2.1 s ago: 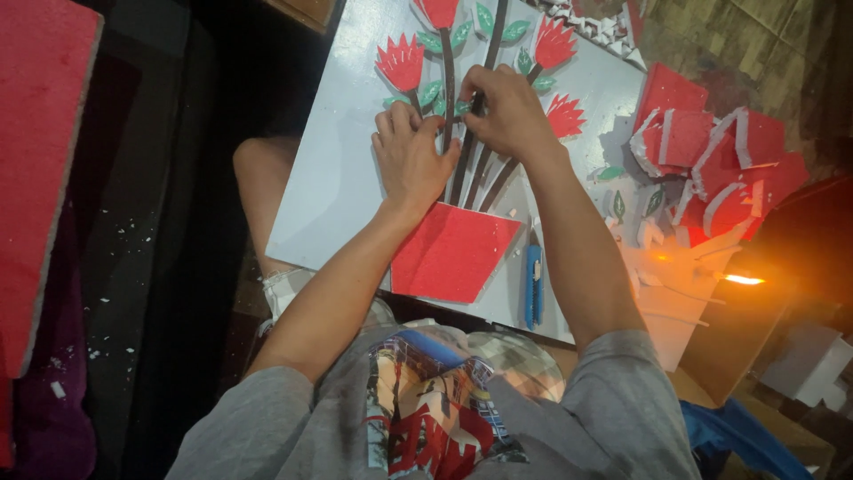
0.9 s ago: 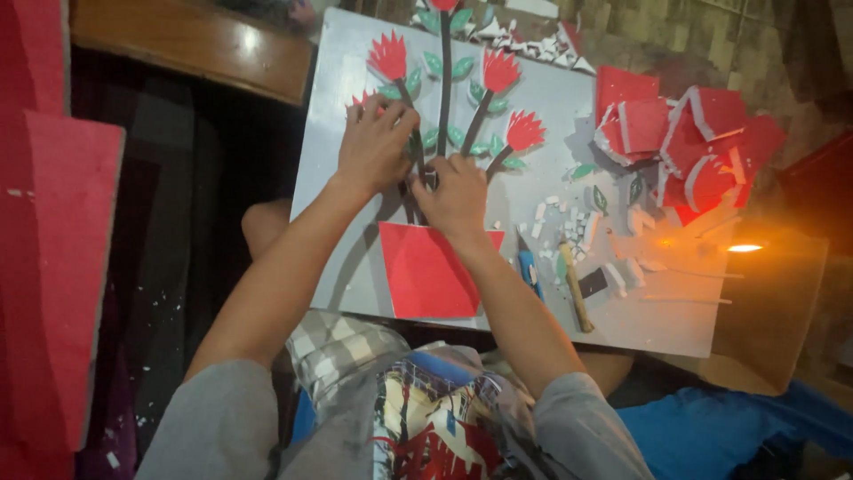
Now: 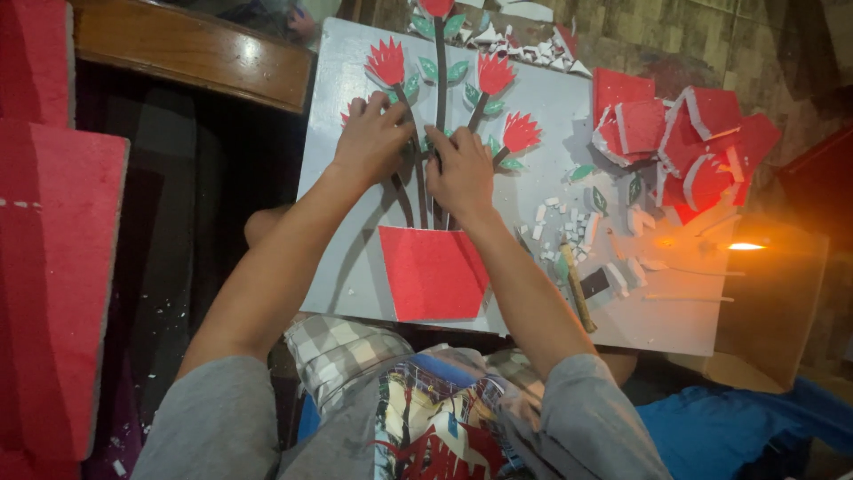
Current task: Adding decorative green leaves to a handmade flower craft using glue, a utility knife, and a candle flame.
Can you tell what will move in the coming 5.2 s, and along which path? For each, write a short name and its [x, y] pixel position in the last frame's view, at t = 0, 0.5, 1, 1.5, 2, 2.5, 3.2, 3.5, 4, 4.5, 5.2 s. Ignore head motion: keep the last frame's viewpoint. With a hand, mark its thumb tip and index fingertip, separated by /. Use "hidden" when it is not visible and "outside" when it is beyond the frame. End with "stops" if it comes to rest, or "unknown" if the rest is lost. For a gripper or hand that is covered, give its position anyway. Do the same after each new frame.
green foam leaf: hidden hidden [408, 179] [405, 175] [398, 173] [416, 173] [401, 174] [373, 227] [431, 277] [427, 269] [435, 271]
thin glue stick: hidden hidden hidden hidden hidden hidden hidden hidden hidden [650, 290] [723, 266]
left hand: [392, 150]/[405, 135] [402, 160]/[412, 136] [411, 192]/[398, 174] [407, 190]/[396, 176] [406, 181]/[389, 167] [418, 180]/[409, 160] [400, 184]/[388, 165] [381, 233]/[367, 227] [438, 290]/[420, 279] [438, 282]/[422, 270] [439, 282]/[433, 265]
right hand: [433, 158]/[429, 132] [433, 155]/[425, 133] [427, 153]/[423, 136] [428, 153]/[423, 136] [495, 214]/[505, 186] [517, 274]/[517, 268] [537, 267]/[537, 258] [617, 306]/[619, 302] [613, 247]/[615, 250] [644, 289]/[653, 281] [717, 267]/[719, 265]

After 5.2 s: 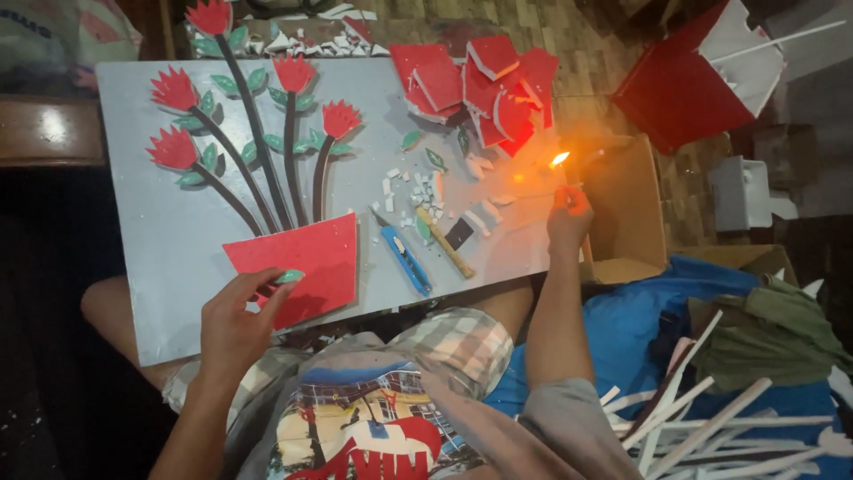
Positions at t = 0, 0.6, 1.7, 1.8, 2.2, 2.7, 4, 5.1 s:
green foam leaf: [288, 277] [271, 281] [283, 273] [283, 274] [287, 279] [293, 283] [208, 158] hidden
thin glue stick: [566, 184] [568, 180] [314, 264] [305, 268] [310, 271] [309, 278] [447, 186] hidden
left hand: [296, 287]/[283, 273] [283, 293]/[262, 276] [291, 281]/[274, 270] [294, 284]/[276, 272] [299, 287]/[279, 274] [305, 295]/[289, 276] [225, 178]/[222, 169] [229, 181]/[223, 172]
right hand: [562, 187]/[564, 184] [563, 179]/[566, 180] [321, 274]/[317, 264] [314, 276]/[308, 267] [317, 276]/[310, 268] [317, 276]/[307, 267] [439, 186]/[441, 177] [247, 197]/[256, 183]

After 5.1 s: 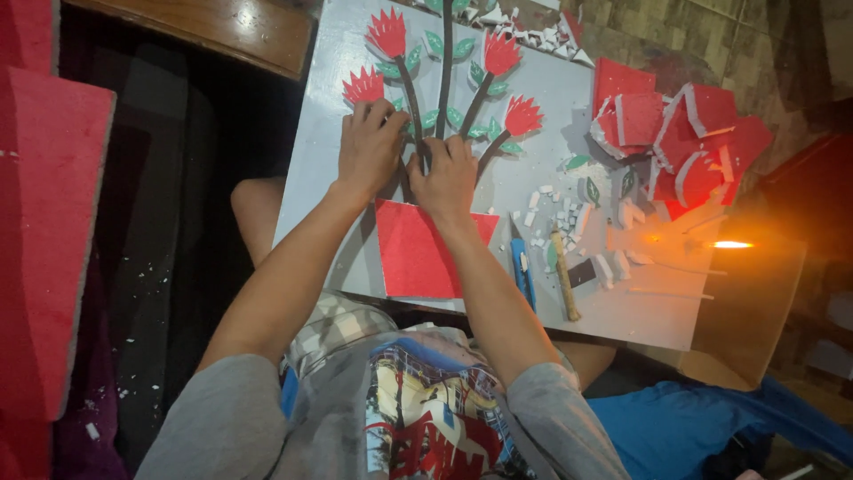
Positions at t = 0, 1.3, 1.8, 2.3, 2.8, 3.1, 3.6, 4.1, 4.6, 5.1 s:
left hand: [401, 134]/[404, 124] [395, 136]/[403, 120] [396, 135]/[404, 118] [398, 137]/[404, 110] [396, 134]/[404, 114] [395, 131]/[404, 117] [397, 137]/[407, 111] [380, 108]/[395, 86] [392, 114]/[399, 98] [396, 110]/[401, 93]
right hand: [413, 155]/[425, 145] [416, 157]/[424, 141] [415, 158]/[424, 141] [413, 159]/[424, 142] [415, 156]/[424, 137] [415, 157]/[423, 136] [413, 157]/[425, 139] [412, 151]/[426, 137] [403, 131]/[408, 120] [405, 137]/[417, 112]

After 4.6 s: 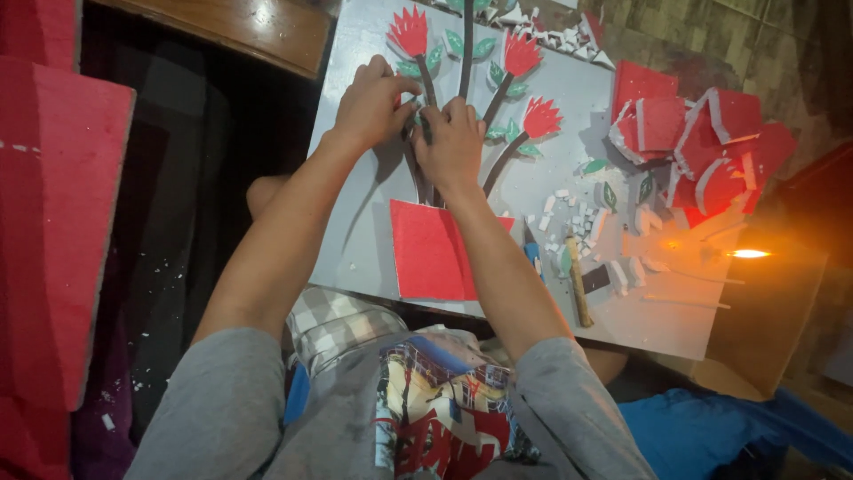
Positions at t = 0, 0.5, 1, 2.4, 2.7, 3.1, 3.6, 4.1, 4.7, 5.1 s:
left hand: [407, 110]/[415, 94] [411, 105]/[417, 88] [413, 127]/[414, 116] unknown
right hand: [417, 127]/[423, 116] [420, 133]/[432, 108] [432, 147]/[445, 134] [552, 383]/[546, 359] [535, 413]/[524, 388] [556, 393]/[544, 375] [517, 296]/[520, 282] [483, 268]/[491, 262] [537, 291]/[539, 285] [592, 309]/[600, 305]

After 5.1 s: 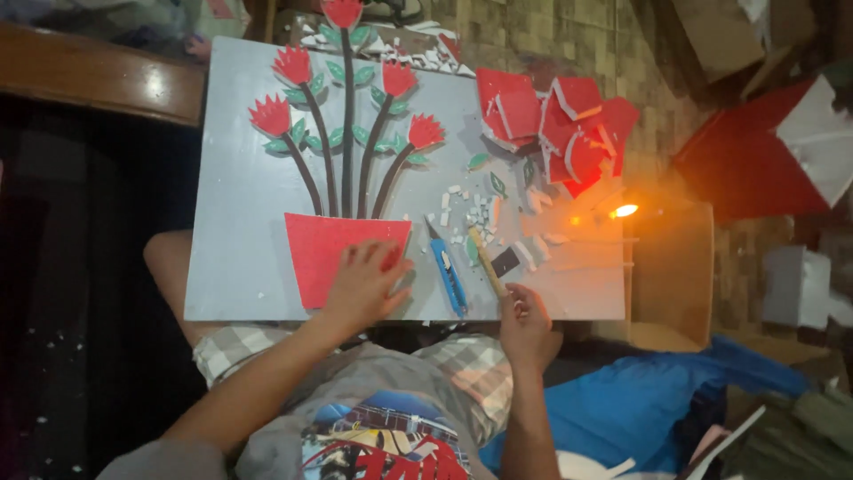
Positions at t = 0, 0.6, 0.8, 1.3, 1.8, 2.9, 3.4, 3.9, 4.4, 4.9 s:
green foam leaf: [498, 184] [498, 184] [498, 184] [466, 196] [442, 277] [423, 238] [385, 191] [395, 190] [410, 198] [445, 256]
blue utility knife: [446, 271] [446, 271] [446, 271] [446, 271] [446, 271] [472, 249] [468, 248] [473, 248] [475, 250] [473, 275]
left hand: [408, 291]/[408, 265] [460, 208]/[459, 191] [473, 178]/[491, 162] [460, 208]/[460, 188] [448, 291]/[444, 272] [421, 248]/[423, 231] [391, 205]/[382, 178] [394, 177]/[379, 171] [394, 194]/[391, 186] [440, 251]/[439, 247]
right hand: [504, 295]/[509, 290] [494, 291]/[507, 281] [494, 294]/[506, 283] [493, 292]/[504, 282] [477, 285]/[487, 276] [472, 276]/[482, 246] [470, 267]/[473, 249] [477, 266]/[470, 264] [478, 265]/[469, 273] [487, 285]/[480, 273]

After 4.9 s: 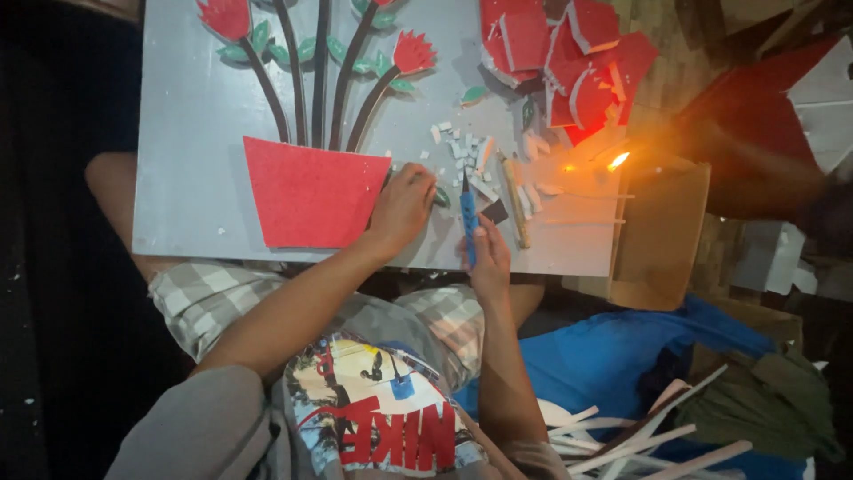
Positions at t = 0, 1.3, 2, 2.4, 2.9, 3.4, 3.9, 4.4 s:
green foam leaf: [440, 196] [433, 192] [437, 193] [440, 193] [441, 198] [439, 193] [445, 196] [400, 117]
blue utility knife: [469, 219] [463, 226] [460, 229] [478, 249] [467, 245] [471, 236] [478, 235] [470, 230]
left hand: [433, 190]/[432, 185] [428, 201]/[436, 200] [437, 197]/[438, 200] [431, 195]/[447, 177] [428, 205]/[448, 178] [451, 208]/[434, 187] [431, 193]/[435, 186] [394, 135]/[399, 109]
right hand: [481, 230]/[475, 217] [471, 247]/[469, 220] [461, 249]/[464, 222] [477, 268]/[483, 242] [463, 267]/[475, 240] [467, 250]/[476, 225] [470, 248]/[482, 226] [462, 247]/[473, 226]

